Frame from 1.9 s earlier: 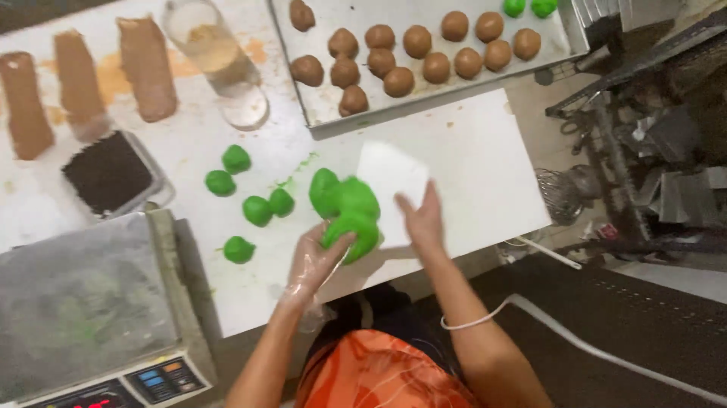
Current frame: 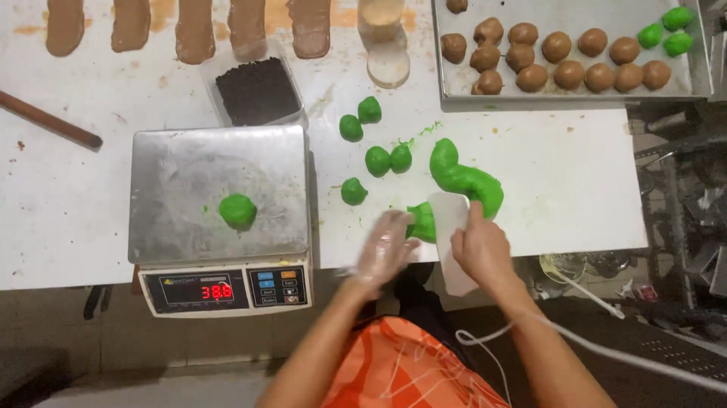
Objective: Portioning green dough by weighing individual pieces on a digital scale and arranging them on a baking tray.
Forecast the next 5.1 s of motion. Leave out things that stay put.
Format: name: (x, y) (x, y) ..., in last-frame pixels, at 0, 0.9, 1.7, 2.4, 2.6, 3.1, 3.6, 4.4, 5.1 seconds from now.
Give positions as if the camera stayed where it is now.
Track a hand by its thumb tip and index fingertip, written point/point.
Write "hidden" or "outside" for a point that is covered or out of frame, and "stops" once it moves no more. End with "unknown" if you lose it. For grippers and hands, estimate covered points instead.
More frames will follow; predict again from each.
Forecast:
white plastic dough scraper: (453, 240) (412, 225) (443, 231) (404, 265) (442, 254) (433, 243) (485, 262) (445, 254) (403, 251)
small green dough piece: (237, 211) (237, 211) (237, 211) (299, 196) (403, 247) (396, 240) (519, 156) stops
small green dough piece: (421, 221) (374, 249) (307, 224) (233, 197) stops
small green dough piece: hidden hidden hidden hidden hidden hidden hidden (410, 231) (211, 201)
left hand: (402, 233)/(407, 210) (391, 246)/(388, 230) (423, 217)/(420, 212) (311, 215)/(297, 202) (411, 247)/(409, 226) (412, 250)/(412, 228) (498, 180)/(494, 156) (415, 232)/(405, 212) (294, 221)/(235, 157)
right hand: (463, 236)/(474, 219) (415, 221)/(435, 203) (443, 228)/(464, 212) (425, 284)/(420, 260) (448, 253)/(456, 229) (439, 228)/(457, 214) (495, 263)/(503, 254) (443, 234)/(453, 207) (405, 242)/(425, 213)

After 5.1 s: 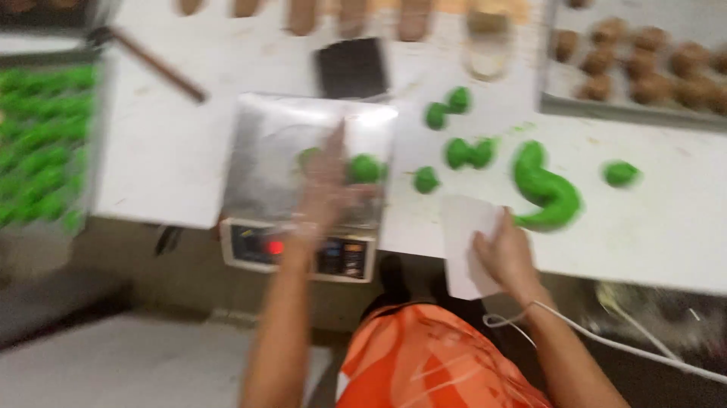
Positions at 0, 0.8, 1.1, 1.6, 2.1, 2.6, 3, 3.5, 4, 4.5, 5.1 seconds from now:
white plastic dough scraper: (473, 246) outside (550, 234) (492, 216) (497, 267) (704, 335) (624, 269) (638, 207) (535, 240) (486, 224) (518, 253)
long green dough log: (545, 189) (545, 189) (545, 189) (545, 189) (545, 189) (545, 189) (552, 194) (587, 203) (575, 205) stops
small green dough piece: (363, 169) (641, 204) (633, 206) stops
small green dough piece: (309, 161) (347, 172) (347, 172) (347, 172) (346, 180) (654, 262) (645, 259) (634, 255) (624, 252) stops
small green dough piece: hidden hidden (494, 229) (444, 216) (383, 201) (310, 183) stops
small green dough piece: hidden hidden hidden hidden hidden hidden hidden hidden (489, 219) (460, 239) (450, 253)
left hand: (381, 193)/(343, 122) (674, 224)/(699, 177) (501, 236)/(505, 220) (469, 244)/(464, 227) (350, 190)/(347, 153) (682, 282)/(687, 260) (517, 173)/(561, 152) (538, 237)/(537, 208) (496, 234)/(489, 201) (472, 250)/(461, 235) (459, 257)/(453, 231)
right hand: (478, 236)/(502, 212) outside (567, 249)/(580, 237) (499, 217)/(520, 198) (509, 263)/(527, 241) (716, 339)/outside (629, 269)/(658, 263) (655, 200)/(672, 182) (541, 230)/(557, 203) (489, 225)/(514, 208) (525, 251)/(542, 237)

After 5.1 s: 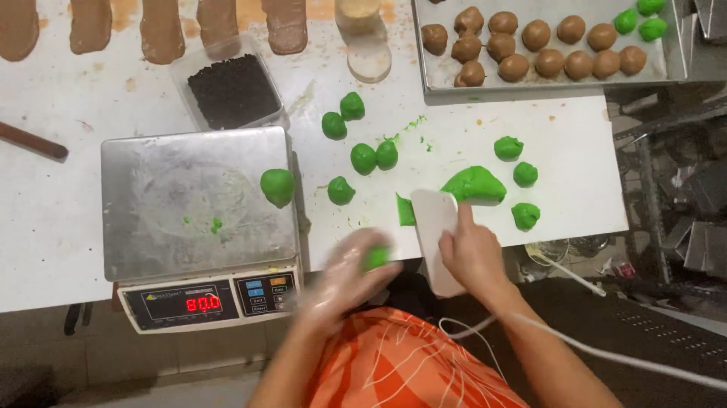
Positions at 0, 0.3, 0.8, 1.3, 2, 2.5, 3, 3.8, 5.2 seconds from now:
white plastic dough scraper: (437, 240) (432, 214) (410, 235) (466, 272) (454, 207) (416, 236) (457, 219) (426, 240) (458, 206)
small green dough piece: (276, 186) (276, 186) (276, 186) (444, 153) (443, 134) stops
small green dough piece: (376, 256) (336, 243) (253, 215) (231, 205) (231, 205) (284, 184) (478, 122) stops
small green dough piece: hidden hidden hidden hidden hidden hidden (426, 192) (231, 193) (291, 189)
left hand: (385, 259)/(374, 234) (419, 207)/(412, 203) (289, 221)/(256, 197) (450, 180)/(459, 142) (444, 220)/(434, 205) (297, 224)/(270, 179) (433, 197)/(427, 188) (262, 195)/(222, 161) (436, 232)/(429, 211)
right hand: (443, 237)/(455, 220) (432, 210)/(455, 194) (414, 230)/(432, 208) (473, 268)/(480, 251) (458, 198)/(475, 170) (418, 232)/(431, 205) (464, 207)/(484, 184) (429, 229)/(449, 204) (460, 200)/(479, 184)

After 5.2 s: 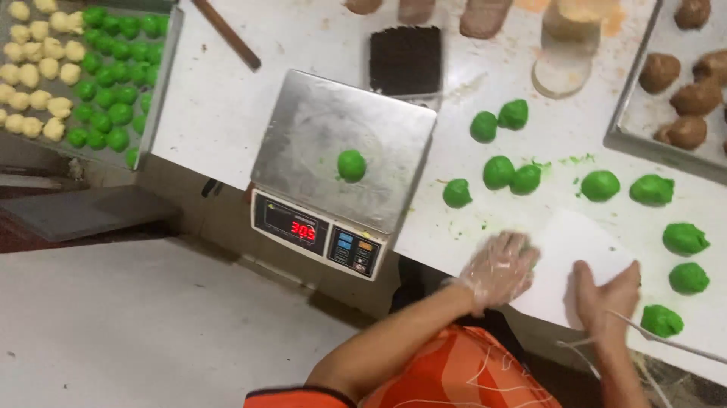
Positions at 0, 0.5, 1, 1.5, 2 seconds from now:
white plastic dough scraper: (574, 266) (493, 276) (592, 277) (591, 353) (654, 318)
long green dough log: (617, 259) (617, 259) (617, 259) (617, 259) (585, 268)
small green dough piece: hidden (355, 179) (415, 190) (474, 199) (532, 209)
left hand: (535, 280)/(538, 255) (374, 186)/(374, 179) (584, 252)/(570, 243) (579, 226)/(581, 208) (573, 295)/(582, 244)
right hand: (580, 262)/(614, 257) (514, 311)/(514, 281) (602, 272)/(643, 264) (603, 343)/(618, 321) (665, 315)/(702, 298)

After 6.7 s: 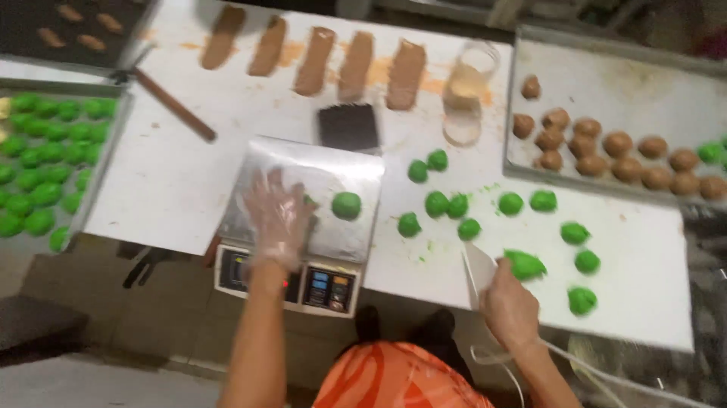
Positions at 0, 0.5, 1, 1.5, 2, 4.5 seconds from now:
white plastic dough scraper: (478, 275) (507, 291) (484, 293) (450, 295) (481, 300) (452, 290)
small green dough piece: (307, 202) (468, 281) (457, 273) (397, 231) (442, 293) (432, 290)
left hand: (328, 197)/(307, 175) (479, 294)/(476, 270) (463, 281)/(465, 262) (411, 266)/(404, 222) (451, 302)/(446, 285) (430, 303)/(433, 283)
right hand: (490, 290)/(497, 274) (518, 287)/(529, 280) (494, 288)/(510, 287) (454, 290)/(472, 279) (490, 297)/(500, 282) (456, 280)/(474, 264)

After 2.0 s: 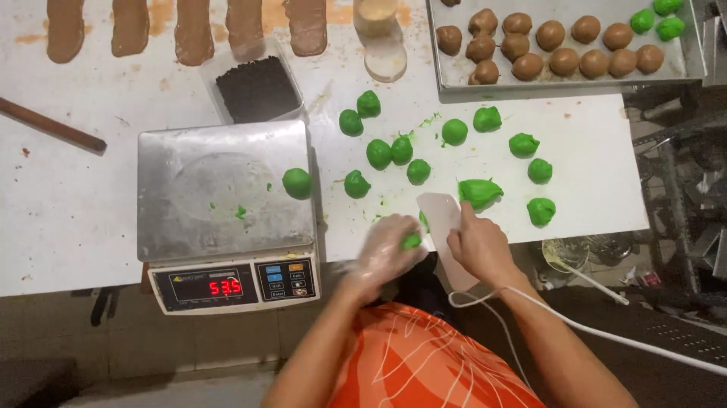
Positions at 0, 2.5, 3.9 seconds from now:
white plastic dough scraper: (448, 239) (419, 236) (541, 227)
small green dough piece: (296, 182) (296, 182) (458, 204)
small green dough piece: (411, 240) (397, 245) (293, 186)
left hand: (418, 251)/(410, 234) (391, 264)/(391, 242) (535, 194)/(518, 154)
right hand: (456, 234)/(463, 215) (420, 226)/(435, 203) (550, 225)/(569, 215)

